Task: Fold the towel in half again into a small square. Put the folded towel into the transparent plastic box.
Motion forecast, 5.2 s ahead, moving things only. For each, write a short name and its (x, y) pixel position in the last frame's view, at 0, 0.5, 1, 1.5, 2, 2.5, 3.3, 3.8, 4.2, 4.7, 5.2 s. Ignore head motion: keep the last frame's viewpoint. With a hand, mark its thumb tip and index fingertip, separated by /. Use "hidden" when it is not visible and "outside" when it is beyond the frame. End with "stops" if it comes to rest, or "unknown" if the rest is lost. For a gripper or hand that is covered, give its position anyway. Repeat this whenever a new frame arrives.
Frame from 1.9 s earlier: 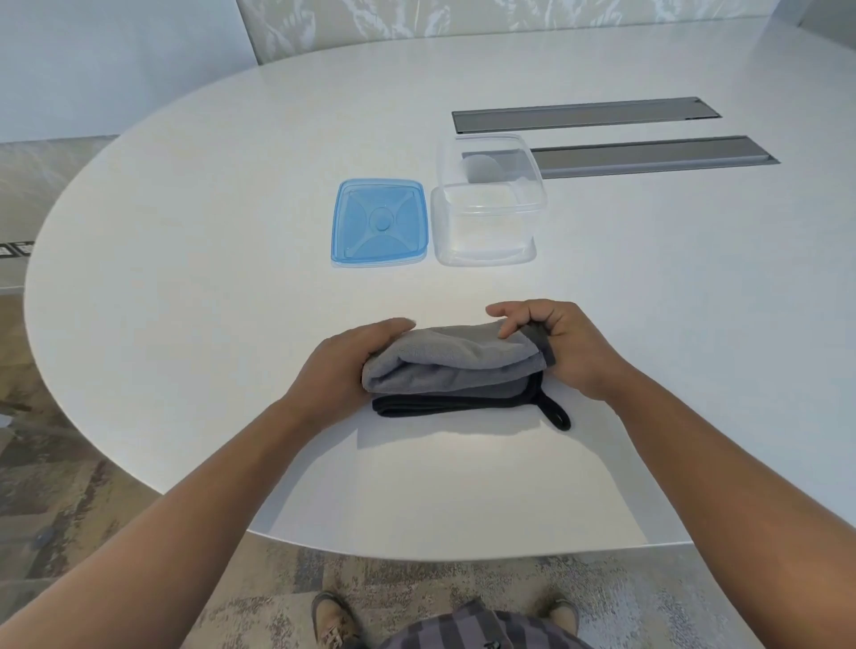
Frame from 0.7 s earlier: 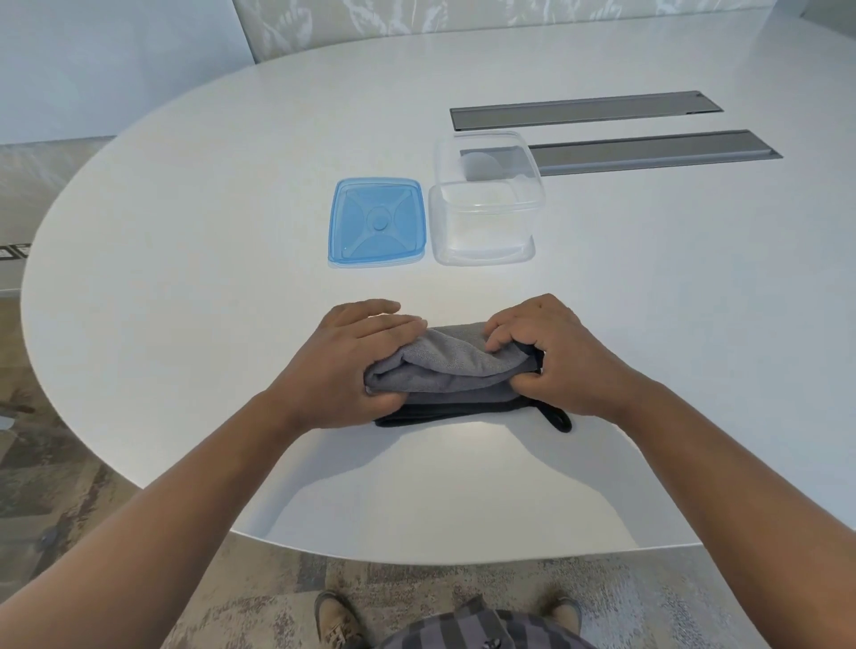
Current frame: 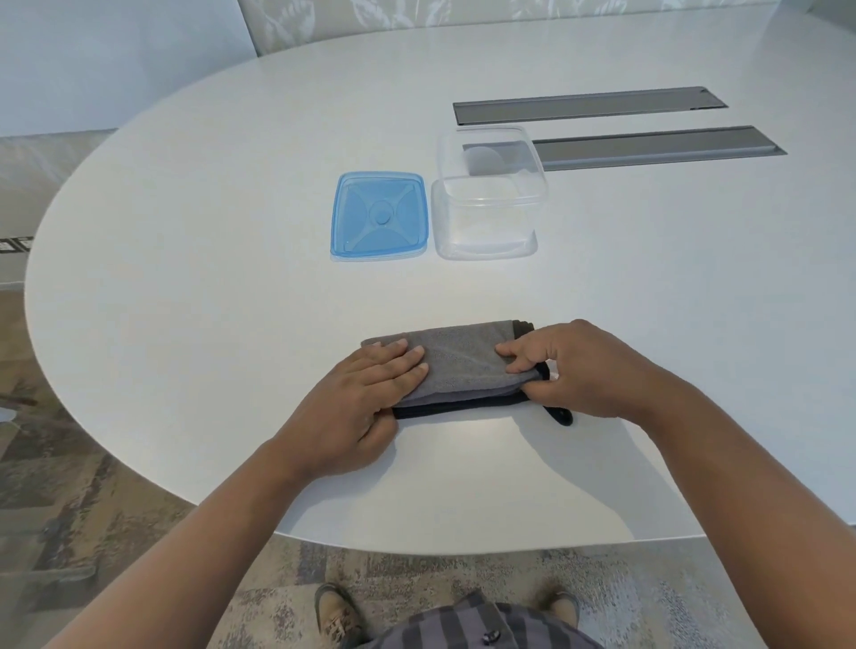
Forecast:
gray towel with black trim: (457, 365) (456, 362) (451, 362) (452, 368) (465, 304) (483, 167) (497, 45) (491, 137) (490, 161) (491, 167) (489, 177)
left hand: (389, 403)/(424, 367) (428, 359)/(450, 335) (440, 372)/(429, 326) (425, 393)/(399, 354) (423, 278)/(420, 220) (467, 155)/(471, 169) (475, 46)/(473, 40) (474, 140)/(476, 141) (484, 162)/(456, 118) (480, 181)/(479, 164) (473, 223)/(495, 160)
right hand: (531, 392)/(507, 379) (444, 348)/(438, 316) (455, 355)/(459, 309) (466, 370)/(480, 304) (471, 327)/(472, 298) (483, 196)/(494, 174) (509, 74)/(520, 55) (507, 148)/(522, 126) (514, 194)/(501, 165) (489, 196)/(497, 194) (496, 198)/(496, 188)

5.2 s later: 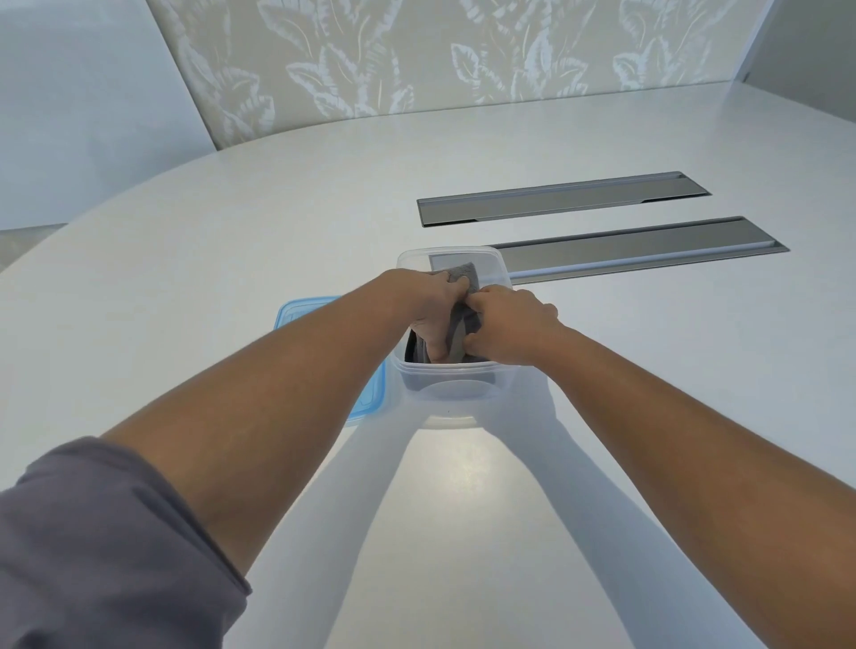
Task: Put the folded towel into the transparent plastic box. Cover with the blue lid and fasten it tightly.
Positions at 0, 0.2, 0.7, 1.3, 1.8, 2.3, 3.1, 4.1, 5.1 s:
gray towel with black trim: (455, 328) (457, 329) (457, 330) (436, 340) (436, 340) (436, 340) (436, 340) (436, 340) (438, 349)
blue plastic lid: (330, 352) (330, 352) (330, 352) (330, 352) (326, 357) (304, 336) (411, 250) (440, 317) (443, 322)
transparent plastic box: (455, 335) (455, 335) (455, 335) (455, 335) (455, 335) (455, 335) (455, 335) (455, 335) (441, 371)
left hand: (442, 370)/(463, 283) (440, 376)/(468, 300) (445, 368)/(457, 305) (352, 301)/(360, 307) (379, 366)/(363, 359) (334, 316)/(308, 304) (366, 245)/(349, 230) (386, 303)/(390, 311) (373, 259)/(380, 282)
right hand: (467, 340)/(467, 323) (476, 340)/(471, 326) (502, 321)/(488, 254) (499, 322)/(504, 266) (491, 325)/(497, 266) (501, 327)/(496, 270) (486, 236)/(477, 236) (482, 294)/(469, 296) (469, 299)/(485, 305)

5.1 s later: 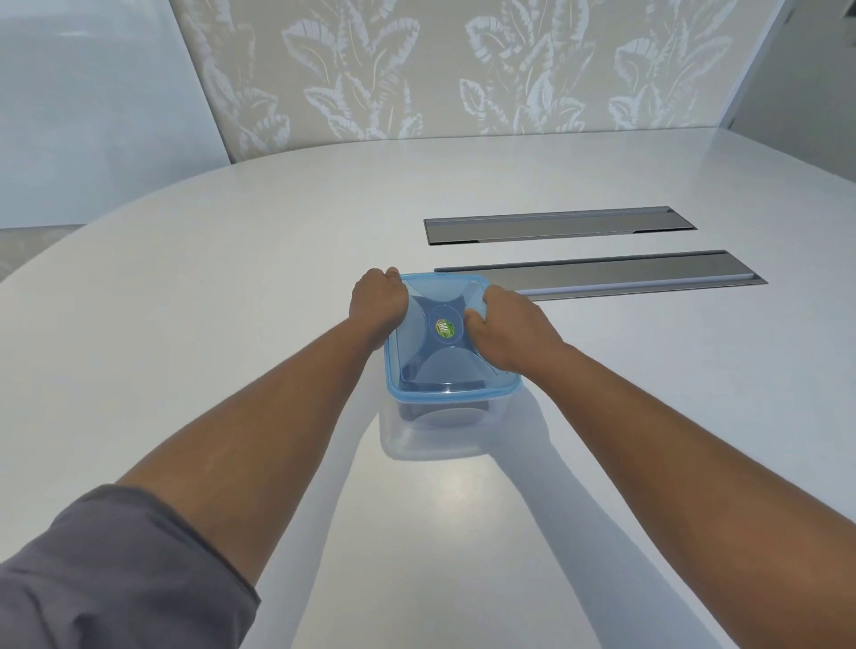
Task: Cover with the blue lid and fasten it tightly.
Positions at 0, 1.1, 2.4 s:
left hand: (386, 271)/(391, 293) (432, 302)/(422, 291) (379, 320)/(400, 320)
right hand: (475, 312)/(489, 318) (460, 308)/(471, 279) (486, 332)/(474, 325)

